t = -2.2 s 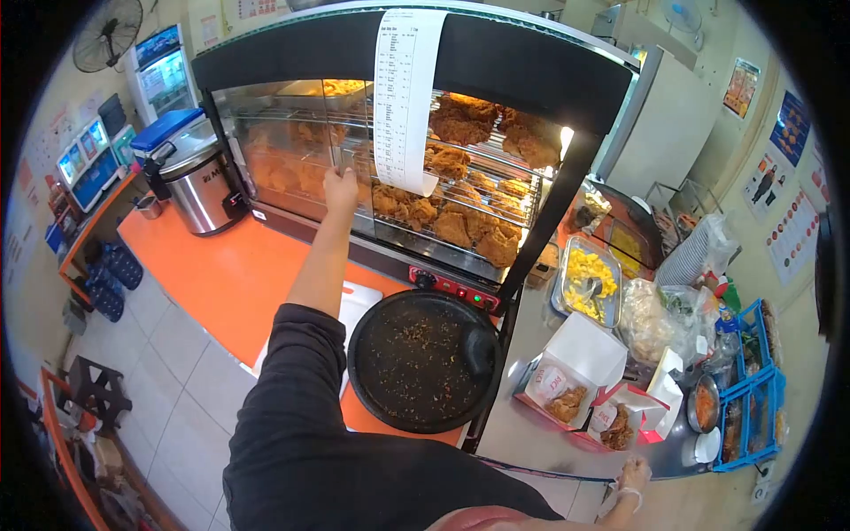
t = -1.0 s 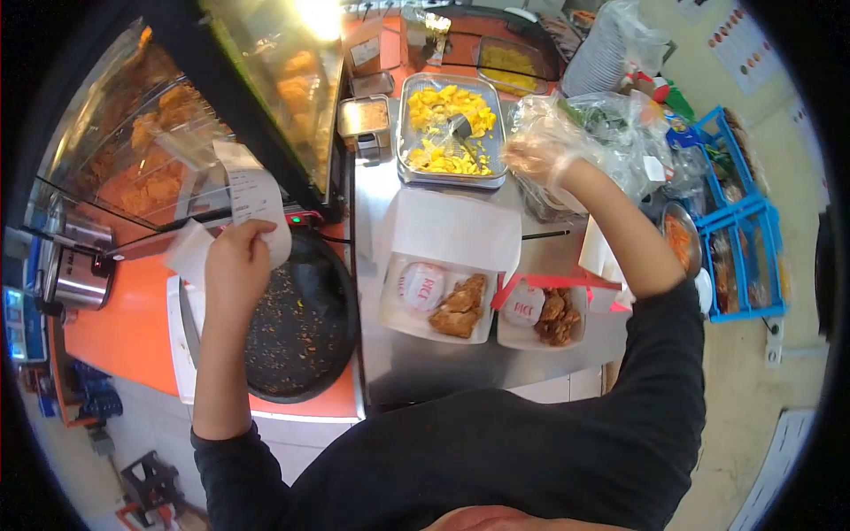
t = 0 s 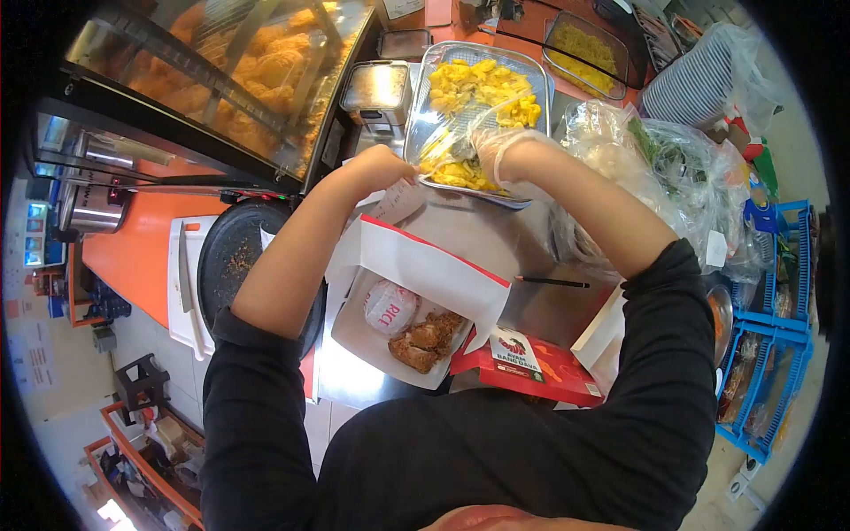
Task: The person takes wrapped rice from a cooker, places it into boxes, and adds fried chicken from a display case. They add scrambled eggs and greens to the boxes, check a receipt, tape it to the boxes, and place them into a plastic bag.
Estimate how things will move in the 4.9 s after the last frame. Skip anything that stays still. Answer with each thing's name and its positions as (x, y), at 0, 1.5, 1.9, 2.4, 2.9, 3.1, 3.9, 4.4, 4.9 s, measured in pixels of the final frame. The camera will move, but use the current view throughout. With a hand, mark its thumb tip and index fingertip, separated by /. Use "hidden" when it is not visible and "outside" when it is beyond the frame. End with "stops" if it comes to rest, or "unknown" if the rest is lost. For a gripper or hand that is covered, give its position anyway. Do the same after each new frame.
long paper receipt: (396, 202) (183, 362) (299, 184) (406, 204) (315, 243) (236, 252) (252, 362) (262, 376) (315, 384)
black serving scoop: (465, 146) (364, 328) (541, 144) (499, 114) (499, 152) (510, 144) (492, 368) (498, 152) (492, 128)
left hand: (419, 171)/(408, 183) (140, 368)/(136, 354) (329, 214)/(329, 207) (423, 169)/(416, 183) (323, 191)/(312, 198) (241, 269)/(240, 263) (231, 373)/(228, 354) (249, 399)/(236, 374) (343, 427)/(263, 383)
right hand: (496, 170)/(489, 153) (366, 361)/(334, 328) (520, 181)/(515, 151) (491, 136)/(503, 126) (480, 145)/(473, 129) (502, 155)/(497, 129) (491, 401)/(485, 375) (504, 228)/(494, 171) (641, 147)/(644, 129)

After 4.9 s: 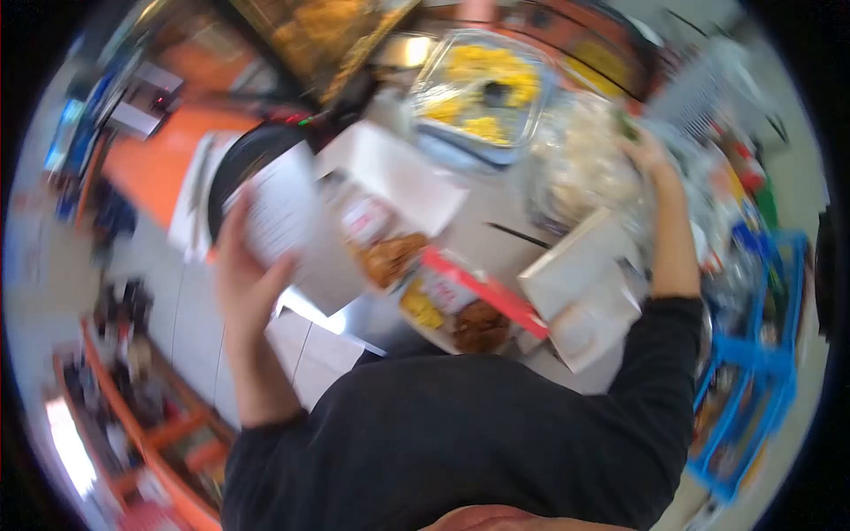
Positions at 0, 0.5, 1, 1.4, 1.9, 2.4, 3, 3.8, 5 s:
long paper receipt: (282, 206) (304, 236) (262, 244) (284, 257) (280, 240) (244, 242) (162, 241) (206, 279) (224, 302)
packet of greens: (626, 126) (448, 322) (456, 317) stops
left hand: (289, 256)/(243, 194) (296, 252)/(247, 172) (261, 287)/(218, 208) (267, 287)/(221, 204) (255, 269)/(227, 194) (221, 256)/(200, 195) (136, 232)/(137, 175) (192, 297)/(184, 246) (205, 333)/(207, 267)
right hand: (624, 132)/(631, 120) (478, 344)/(470, 337) (663, 170)/(671, 160) (640, 156)/(647, 146) (661, 158)/(667, 152) (640, 214)/(636, 177) (203, 301)/(208, 276) (229, 299)/(235, 294) (248, 284)/(258, 274)

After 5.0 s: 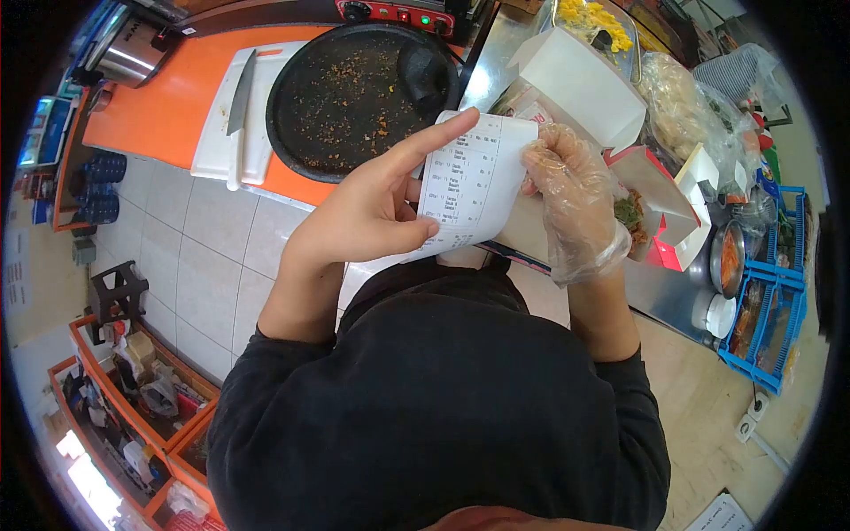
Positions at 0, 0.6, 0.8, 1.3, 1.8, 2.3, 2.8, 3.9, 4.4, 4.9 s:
long paper receipt: (471, 179) (355, 70) (325, 28) (377, 17) (483, 5) (499, 33) (481, 45) (453, 66) (494, 120) (490, 164)
red meal box with rice and chicken: (551, 106) (551, 106) (551, 106) (551, 106) (553, 132) (534, 141) (507, 150) (507, 180) (552, 112) (552, 112)
red meal box with rice and chicken: (640, 210) (640, 210) (640, 210) (640, 210) (599, 216) (612, 211) (594, 200) (633, 196) stops
dark green pencil: (642, 156) (642, 156) (642, 156) (642, 156) (642, 156) (642, 156) hidden (661, 296) (605, 254) (584, 270)
left hand: (434, 234)/(467, 117) (502, 160)/(456, 62) (452, 69)/(400, 9) (366, 11)/outside (491, 106)/(476, 102) (468, 118)/(454, 124) (435, 142)/(414, 140) (444, 175)/(431, 184) (502, 107)/(490, 93) (498, 202)/(484, 167)
right hand: (526, 151)/(520, 144) (535, 41)/(567, 17) (461, 79)/(485, 41) (570, 234)/(564, 205) (644, 255)/(639, 241) (650, 197)/(656, 175) (632, 187)/(639, 178) (677, 302)/(668, 297) (622, 256)/(613, 238) (598, 251)/(591, 246)

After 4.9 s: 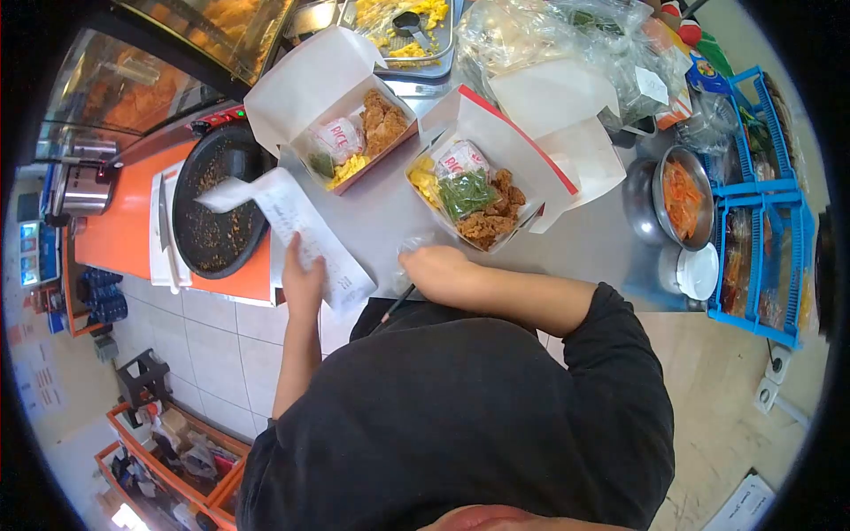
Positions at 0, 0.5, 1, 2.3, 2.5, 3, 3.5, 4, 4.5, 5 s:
long paper receipt: (299, 228) (339, 236) (349, 245) (377, 247) (390, 239) (392, 247) (395, 253) (393, 248) (391, 243) (397, 238)
dark green pencil: (398, 303) (611, 23) (404, 262) (410, 262) (415, 243) (419, 248) (431, 255) (422, 268) (424, 269) (433, 250)
left hand: (317, 259)/(297, 232) (359, 273)/(350, 247) (367, 294)/(368, 274) (374, 278)/(360, 228) (385, 270)/(375, 221) stops
right hand: (418, 275)/(414, 270) (600, 25)/(606, 7) (368, 237)/(358, 231) (384, 242)/(388, 236) (391, 226)/(398, 220) (396, 230)/(404, 232) (404, 235)/(409, 240) (398, 255)/(404, 255) (399, 256)/(406, 250) (403, 232)/(412, 229)

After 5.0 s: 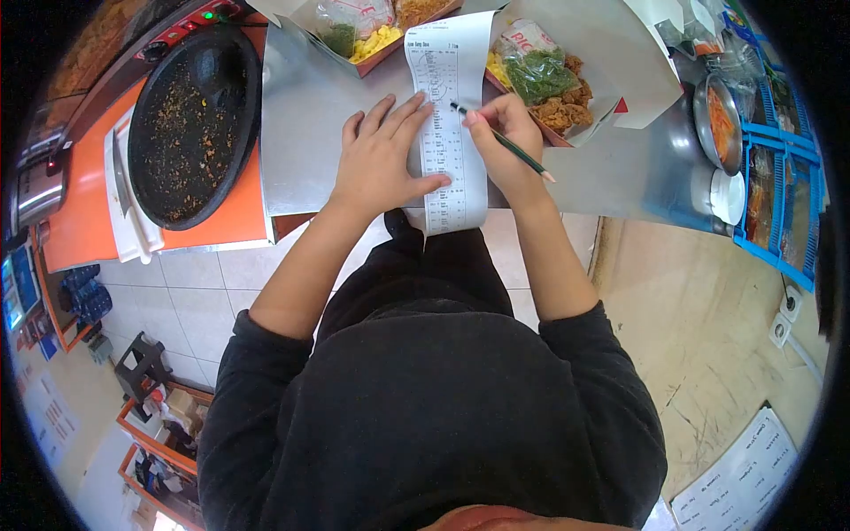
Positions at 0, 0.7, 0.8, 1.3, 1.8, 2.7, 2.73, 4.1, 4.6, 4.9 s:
long paper receipt: (452, 126) (451, 126) (449, 126) (453, 132) (440, 74) (436, 209) (435, 210) (427, 137) (506, 106) (521, 88)
red meal box with rice and chicken: (547, 74) (547, 74) (547, 74) (547, 74) (547, 74) (547, 74) (547, 74) (549, 168) (561, 175) (557, 148)
dark green pencil: (502, 141) (487, 176) (490, 179) (487, 168) (450, 158) (654, 192) (658, 177) (686, 149) stops
left hand: (440, 178)/(429, 109) (437, 194)/(426, 106) (436, 196)/(425, 107) (441, 199)/(423, 108) (463, 174)/(437, 129) (428, 243)/(379, 205) (421, 247)/(368, 207) (505, 184)/(487, 180) (550, 231)/(538, 171) (520, 182)/(526, 152)
right hand: (463, 117)/(473, 114) (460, 151)/(469, 156) (459, 159)/(468, 163) (462, 151)/(471, 149) (454, 125)/(434, 115) (651, 197)/(648, 185) (655, 183)/(654, 173) (642, 164)/(624, 163) (611, 206)/(611, 166) (597, 187)/(581, 163)

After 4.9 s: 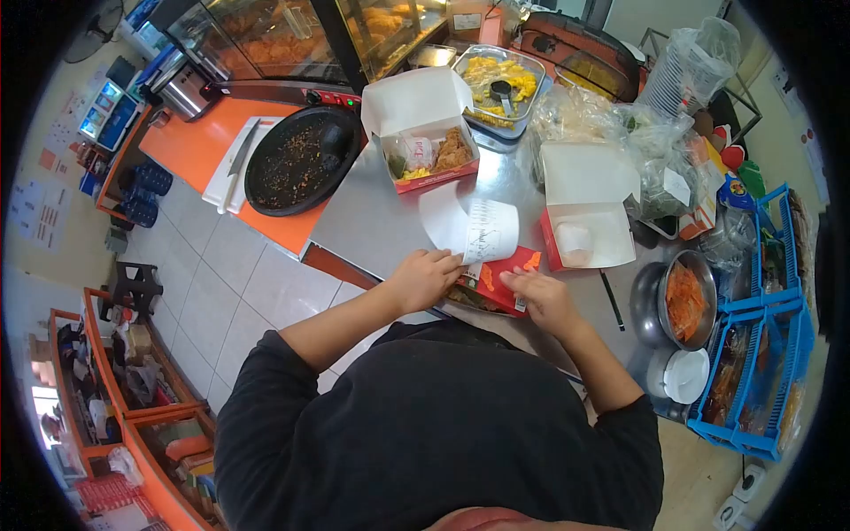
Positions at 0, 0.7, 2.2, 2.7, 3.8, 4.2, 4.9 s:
long paper receipt: (471, 226) (305, 137) (409, 125) (349, 182) (232, 415) outside outside
red meal box with rice and chicken: (428, 146) (428, 148) (433, 180) (444, 180) (302, 382) outside outside
red meal box with rice and chicken: (495, 281) (486, 266) (486, 266) (486, 266) (324, 421) (251, 514) outside
left hand: (450, 285)/(462, 269) (363, 111)/(349, 123) (416, 168)/(410, 156) (337, 200)/(346, 186) (240, 435)/(246, 402) outside outside
right hand: (507, 309)/(497, 286) (468, 91)/(476, 86) (441, 195)/(426, 147) (464, 215)/(438, 149) (304, 372)/(296, 368) (214, 528)/outside outside

